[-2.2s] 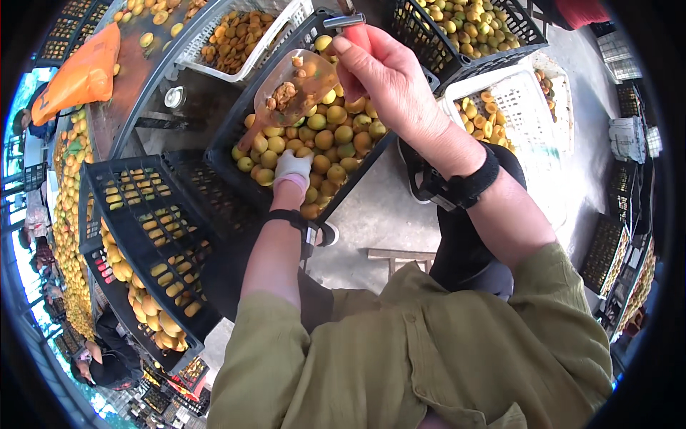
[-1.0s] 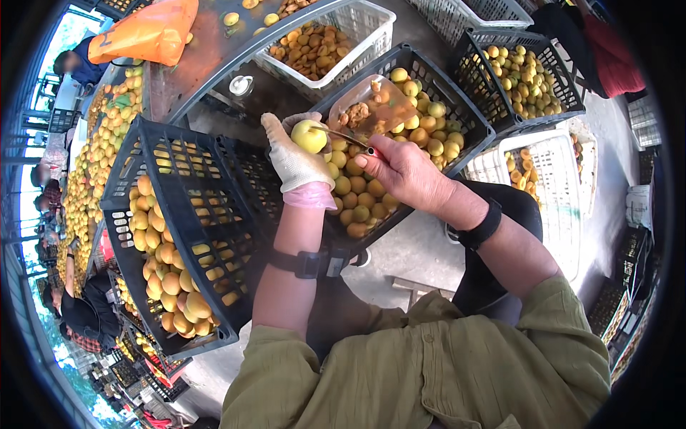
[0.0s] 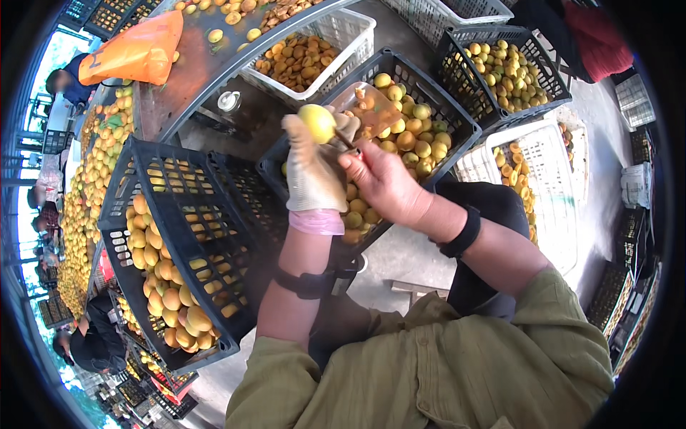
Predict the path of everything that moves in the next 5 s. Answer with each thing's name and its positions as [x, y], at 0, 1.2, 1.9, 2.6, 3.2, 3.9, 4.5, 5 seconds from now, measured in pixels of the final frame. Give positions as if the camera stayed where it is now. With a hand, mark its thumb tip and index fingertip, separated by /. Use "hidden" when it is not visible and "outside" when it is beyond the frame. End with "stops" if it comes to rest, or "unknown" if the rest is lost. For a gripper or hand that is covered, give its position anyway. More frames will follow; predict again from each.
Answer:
red-handled curved pitting knife: [352, 149] [368, 134] [354, 144] [357, 133] [349, 124] [396, 99] [469, 72] [432, 71]
yellow apricot: [316, 123] [335, 121] [328, 124] [343, 146] [343, 144] [343, 142] [373, 157] [384, 163]
left hand: [284, 125]/[329, 108] [309, 119]/[332, 106] [306, 122]/[332, 113] [300, 124]/[328, 124] [315, 123]/[322, 147] [294, 116]/[342, 122] [366, 127]/[375, 124] [375, 134]/[382, 139]
right hand: [340, 162]/[349, 163] [353, 146]/[365, 147] [343, 158]/[361, 152] [331, 156]/[354, 130] [333, 124]/[327, 158] [377, 120]/[367, 108] [455, 52]/[442, 87] [417, 59]/[408, 90]

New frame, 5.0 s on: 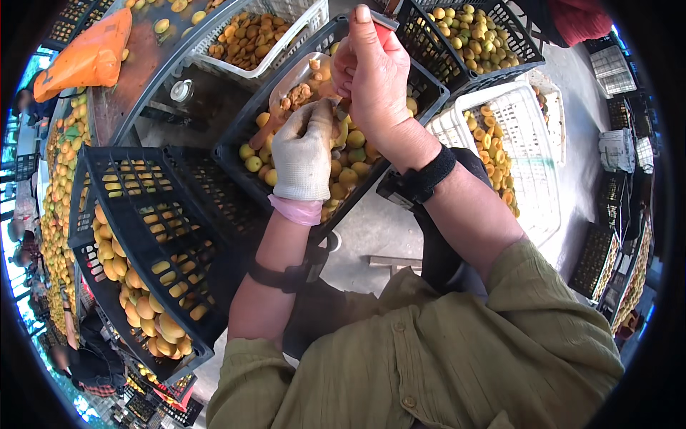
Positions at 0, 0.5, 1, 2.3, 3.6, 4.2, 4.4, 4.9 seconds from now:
red-handled curved pitting knife: [384, 24] [370, 32] [371, 15] [453, 15] [351, 89] [333, 112] [324, 113] [316, 107]
yellow apricot: [339, 132] [327, 139] [315, 127] [413, 98] hidden hidden hidden hidden
yellow apricot: hidden hidden hidden hidden [286, 105] [267, 105] [271, 101] [260, 97]
left hand: [325, 101]/[335, 106] [305, 118]/[322, 112] [289, 104]/[308, 106] [427, 110]/[415, 89] [298, 114]/[276, 86] [277, 111]/[260, 82] [260, 102]/[268, 76] [238, 102]/[267, 72]
right hand: [365, 11]/[357, 47] [358, 12]/[353, 60] [357, 3]/[348, 35] [425, 11]/[409, 7] [348, 95]/[352, 109] [318, 126]/[338, 125] [306, 128]/[329, 127] [306, 124]/[320, 127]

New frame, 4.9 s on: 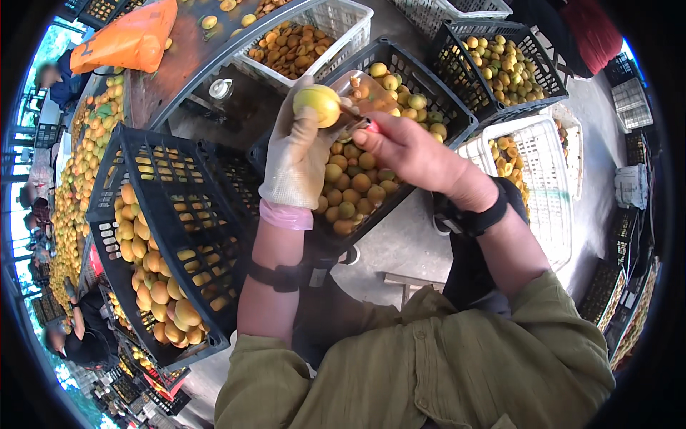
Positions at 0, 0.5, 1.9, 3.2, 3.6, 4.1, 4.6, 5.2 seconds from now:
red-handled curved pitting knife: [364, 123] [349, 126] [364, 144] [370, 99] [443, 70] [383, 85] [405, 60] [384, 44]
yellow apricot: [317, 106] [301, 102] [285, 104] [289, 141] [327, 145] [323, 138] [334, 130] [347, 134]
yellow apricot half: hidden hidden hidden [350, 95] [417, 82] hidden hidden hidden
left hand: [299, 107]/[323, 84] [271, 105]/[314, 85] [255, 99]/[302, 94] [248, 108]/[283, 107] [282, 98]/[328, 119] [268, 107]/[314, 121] [287, 99]/[329, 95] [307, 102]/[343, 108]
right hand: [355, 138]/[365, 142] [338, 135]/[348, 155] [348, 159]/[367, 154] [373, 71]/[346, 111] [422, 73]/[420, 83] [353, 90]/[371, 100] [389, 48]/[386, 84] [358, 24]/[352, 76]

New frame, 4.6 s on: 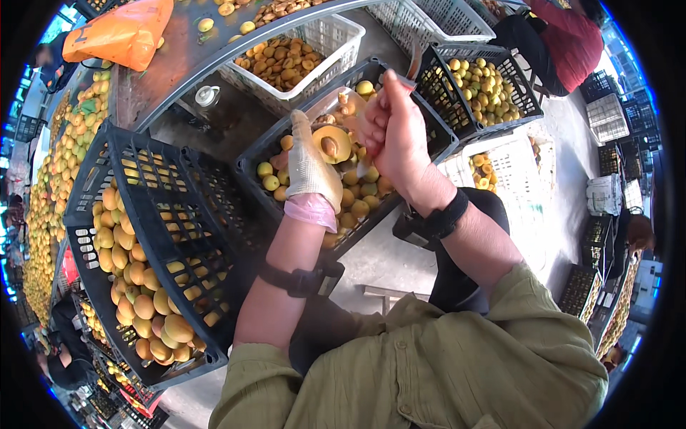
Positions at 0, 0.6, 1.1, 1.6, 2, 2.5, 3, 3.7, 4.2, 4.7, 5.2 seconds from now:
red-handled curved pitting knife: [407, 84] [399, 69] [419, 82] [379, 90] [417, 66] [348, 122] [367, 87] [511, 88] [537, 113] [438, 139] [323, 129]
translucent pink plastic scoop: [338, 110] [338, 110] [338, 110] [338, 110] [338, 110] [338, 110] [338, 110] [338, 110] [341, 123] [336, 79] [297, 75]
yellow apricot: [331, 145] [343, 150] [353, 155] [359, 176] [349, 159] [325, 141] [325, 127] [490, 99] hidden hidden hidden
left hand: [290, 111]/[327, 111] [308, 116]/[341, 124] [325, 112]/[353, 136] [335, 132]/[355, 143] [331, 134]/[352, 142] [323, 129]/[326, 123] [319, 118]/[318, 112] [289, 123]/[290, 124] [304, 164]/[289, 145] [305, 128]/[294, 124] [273, 132]/[262, 127]
right hand: [394, 71]/[387, 104] [378, 48]/[364, 96] [396, 61]/[383, 107] [360, 80]/[357, 120] [403, 54]/[396, 86] [334, 144]/[334, 127] [348, 87]/[358, 94] [494, 100]/[492, 94] [518, 117]/[515, 117] [444, 143]/[441, 141] [328, 134]/[329, 131]

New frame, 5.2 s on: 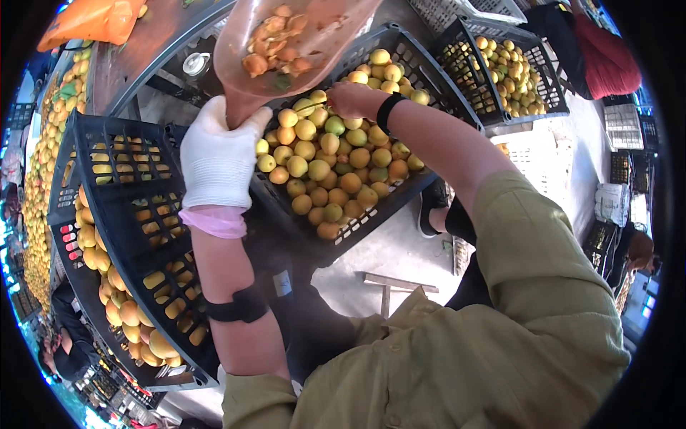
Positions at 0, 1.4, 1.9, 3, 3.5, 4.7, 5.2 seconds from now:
red-handled curved pitting knife: [328, 101] [344, 163] [322, 154] [335, 125] [336, 131] [425, 129] [448, 125]
translucent pink plastic scoop: [292, 39] [267, 39] [267, 40] [278, 33] [303, 32] [370, 95] [370, 95]
left hand: [262, 113]/[248, 106] [263, 92]/[247, 87] [260, 81]/[243, 79] [263, 77]/[248, 81] [274, 85]/[257, 87] [372, 122]/[356, 88] [373, 118]/[358, 89]
right hand: [334, 107]/[334, 104] [355, 165]/[355, 160] [332, 155]/[320, 147] [336, 132]/[332, 126] [345, 136]/[338, 119] [420, 138]/[399, 146] [446, 144]/[444, 152]

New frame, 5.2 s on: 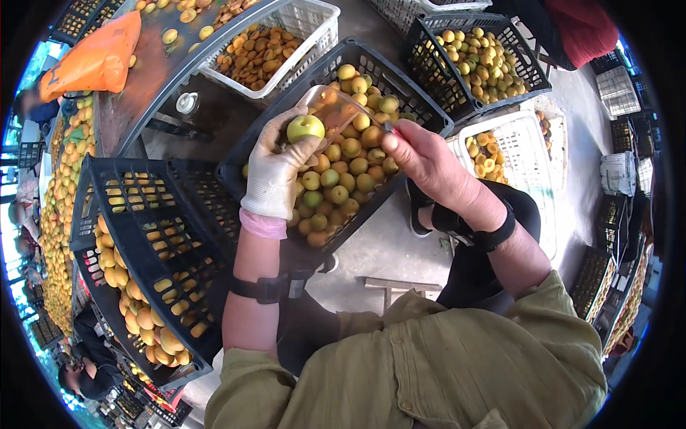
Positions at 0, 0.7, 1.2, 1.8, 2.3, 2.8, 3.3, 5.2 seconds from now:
red-handled curved pitting knife: [387, 128] [378, 142] [359, 152] [335, 148] [325, 148] [321, 141] [338, 156] [295, 131]
yellow-green apricot: [305, 130] [308, 130] [306, 130] [284, 130] [285, 130] [283, 125] [246, 128] hidden
left hand: [314, 135]/[305, 113] [319, 136]/[306, 108] [304, 132]/[307, 108] [260, 134]/[291, 109] [268, 132]/[285, 107] [288, 126]/[279, 113] [223, 135]/[261, 115] [246, 138]/[265, 146]
right hand: [382, 146]/[392, 152] [370, 156]/[387, 151] [349, 167]/[365, 156] [333, 169]/[342, 165] [320, 167]/[335, 165] [314, 165]/[330, 159] [318, 175]/[329, 169] [271, 153]/[285, 151]

